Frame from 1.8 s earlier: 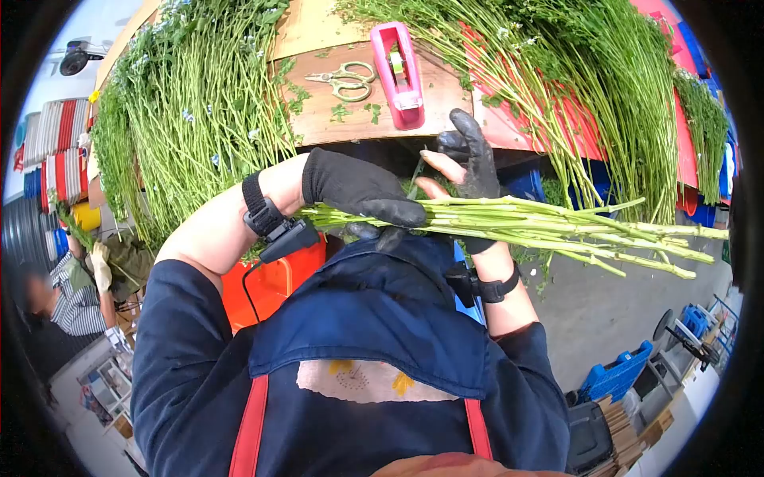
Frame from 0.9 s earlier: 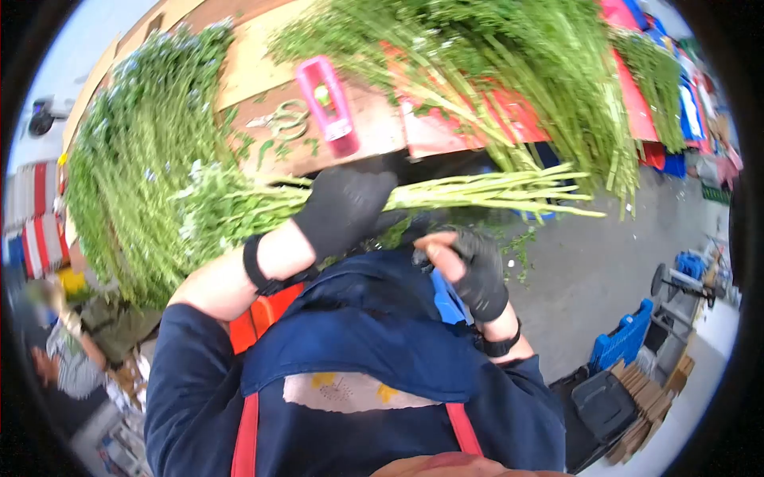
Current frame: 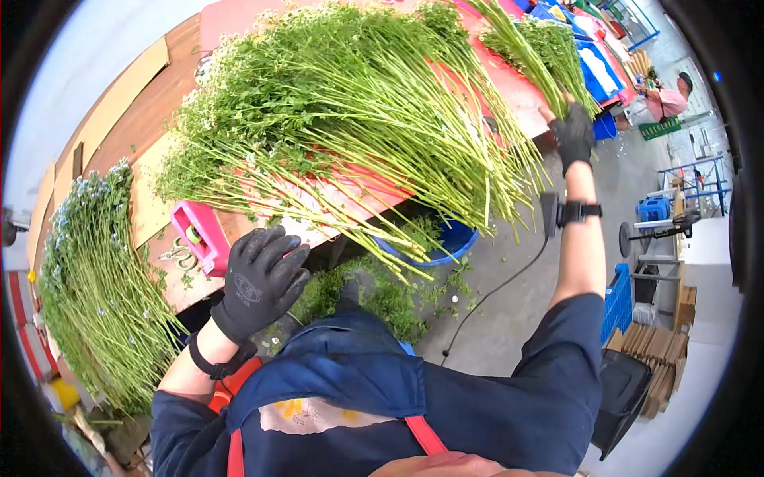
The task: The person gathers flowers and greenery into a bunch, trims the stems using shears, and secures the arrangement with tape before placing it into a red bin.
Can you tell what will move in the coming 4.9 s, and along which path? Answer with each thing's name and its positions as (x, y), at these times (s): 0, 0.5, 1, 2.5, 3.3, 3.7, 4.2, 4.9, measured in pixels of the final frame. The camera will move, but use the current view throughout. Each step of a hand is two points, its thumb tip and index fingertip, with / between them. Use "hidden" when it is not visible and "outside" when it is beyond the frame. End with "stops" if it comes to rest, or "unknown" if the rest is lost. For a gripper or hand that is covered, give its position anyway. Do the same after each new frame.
bunch of white and blue flowers: hidden (378, 123) (297, 207) (191, 307) (213, 280) (205, 297) (216, 292) (218, 316)
left hand: (301, 277)/(303, 251) (295, 267)/(291, 248) (319, 274)/(332, 248) (225, 318)/(228, 303) (254, 299)/(261, 287) (245, 313)/(250, 296) (261, 322)/(273, 308) (266, 358)/(278, 340)
right hand: (542, 111)/(564, 97) (452, 163)/(458, 151) (403, 315)/(405, 299) (422, 148)/(434, 129) (391, 228)/(394, 218) (368, 250)/(375, 242) (341, 320)/(342, 312) (284, 315)/(280, 301)

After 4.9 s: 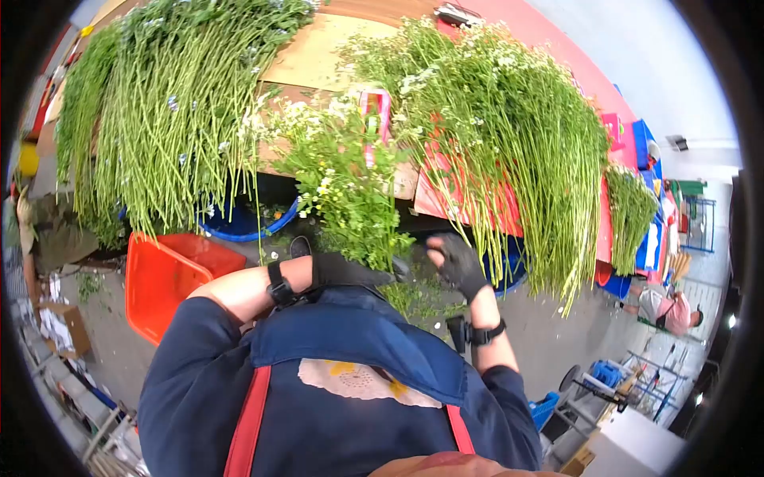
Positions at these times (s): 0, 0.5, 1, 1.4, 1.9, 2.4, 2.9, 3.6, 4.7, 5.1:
bunch of white and blue flowers: (358, 215) (295, 209) (304, 195) (355, 183) (350, 183) (301, 196) (291, 194) (327, 181) (307, 208) (318, 194)
left hand: (393, 285)/(407, 275) (341, 277)/(356, 272) (339, 254)/(354, 235) (395, 232)/(402, 228) (401, 227)/(409, 225) (352, 232)/(366, 228) (340, 234)/(353, 227) (358, 241)/(374, 235) (351, 269)/(366, 253) (357, 249)/(375, 238)
right hand: (426, 258)/(426, 244) (442, 177)/(446, 171) (504, 182)/(508, 183) (507, 168)/(514, 169) (482, 173)/(493, 165) (485, 181)/(494, 177) (504, 162)/(508, 163) (426, 289)/(431, 285) (487, 191)/(497, 190) (505, 200)/(509, 200)

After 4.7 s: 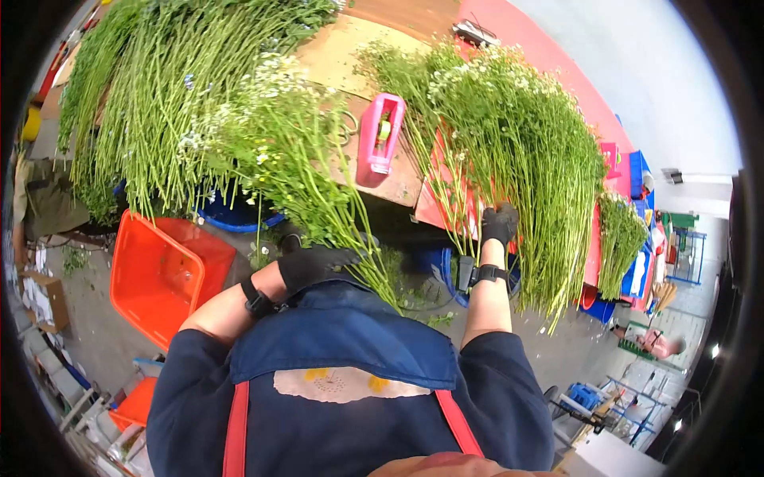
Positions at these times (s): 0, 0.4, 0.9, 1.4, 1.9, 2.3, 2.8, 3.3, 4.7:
bunch of white and blue flowers: (316, 203) (329, 190) (355, 181) (331, 183) (299, 168) (333, 169) (252, 171) (177, 190) (117, 225)
left hand: (354, 267)/(369, 253) (363, 248)/(381, 239) (383, 254)/(400, 259) (343, 231)/(355, 215) (336, 232)/(347, 209) (318, 234)/(330, 217) (294, 232)/(301, 217) (206, 222)/(212, 203) (110, 220)/(113, 203)
right hand: (487, 206)/(496, 205) (504, 216)/(508, 216) (398, 267)/(398, 251) (374, 237)/(380, 242) (341, 251)/(345, 229) (346, 253)/(341, 236) (310, 243)/(312, 236) (268, 247)/(263, 235) (180, 204)/(188, 199)

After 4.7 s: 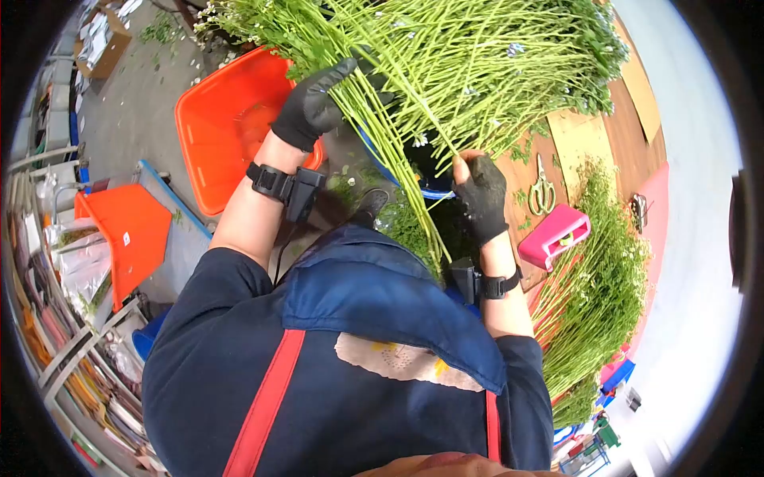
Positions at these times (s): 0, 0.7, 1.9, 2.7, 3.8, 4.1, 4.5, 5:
bunch of white and blue flowers: (346, 83) (463, 146) (528, 229) (522, 228) (592, 240) (577, 181) (384, 56) (287, 38)
left hand: (344, 69)/(365, 57) (484, 140)/(487, 144) (547, 220)/(544, 216) (545, 212)/(539, 216) (576, 293)/(576, 282) (558, 279)/(559, 263) (425, 118)/(431, 129) (327, 82)/(331, 85)
right hand: (454, 162)/(457, 161) (570, 349)/(570, 346) (561, 361)/(562, 363) (552, 356)/(550, 355) (578, 342)/(587, 343) (533, 279)/(544, 268) (550, 159)/(544, 163) (536, 67)/(543, 74)

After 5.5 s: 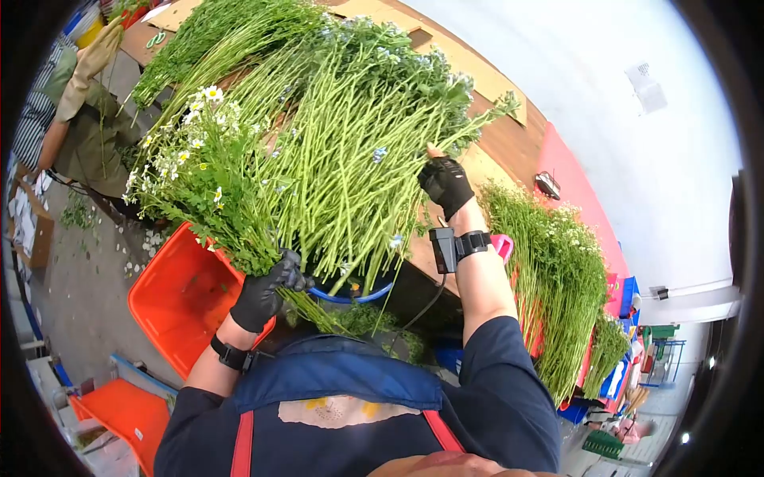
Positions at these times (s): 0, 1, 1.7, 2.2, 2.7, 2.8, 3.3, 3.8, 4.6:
bunch of white and blue flowers: (245, 233) (351, 207) (388, 217) (350, 205) (420, 226) (437, 233) (473, 305) (488, 293) (500, 297)
left hand: (284, 259)/(294, 261) (378, 228)/(385, 232) (401, 268)/(412, 261) (387, 241)/(395, 237) (429, 292)/(443, 277) (431, 324)/(448, 314) (483, 322)/(482, 311) (494, 312)/(485, 300) (496, 305)/(494, 293)
right hand: (430, 150)/(435, 156) (526, 229)/(529, 232) (417, 278)/(415, 271) (402, 287)/(419, 254) (445, 321)/(456, 305) (455, 328)/(464, 313) (508, 311)/(502, 301) (502, 320)/(500, 318) (480, 304)/(474, 303)

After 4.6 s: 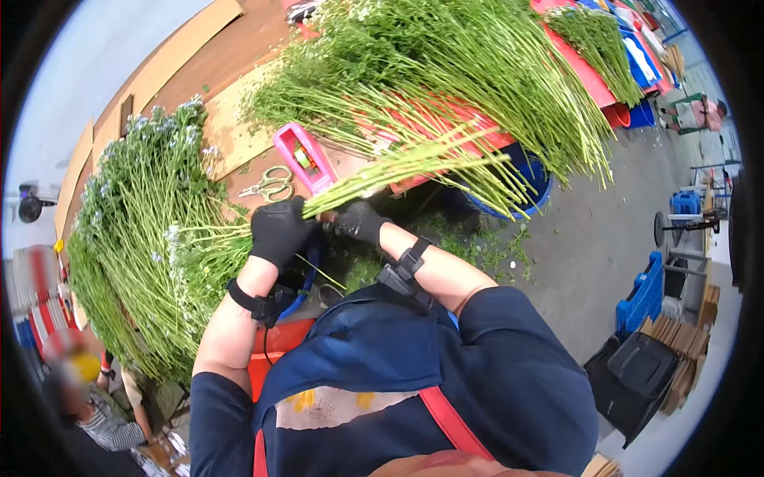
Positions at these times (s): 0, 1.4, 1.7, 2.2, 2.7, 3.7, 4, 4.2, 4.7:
bunch of white and blue flowers: (310, 206) (387, 199) (505, 39) hidden hidden hidden hidden hidden hidden
bunch of white daisy stems: hidden hidden hidden hidden hidden (424, 91) (432, 52) (416, 80) (412, 128)
left hand: (317, 219)/(299, 213) (399, 214)/(392, 193) (490, 155)/(515, 116) (380, 175)/(379, 147) (357, 217)/(350, 198) (349, 245)/(344, 226) (378, 226)/(374, 210) (423, 187)/(423, 171) (428, 168)/(430, 168)
right hand: (323, 222)/(324, 222) (470, 240)/(477, 209) (587, 137)/(600, 124) (519, 107)/(526, 106) (448, 153)/(456, 147) (531, 122)/(532, 110) (544, 136)/(551, 127) (494, 166)/(502, 156) (577, 156)/(577, 148)

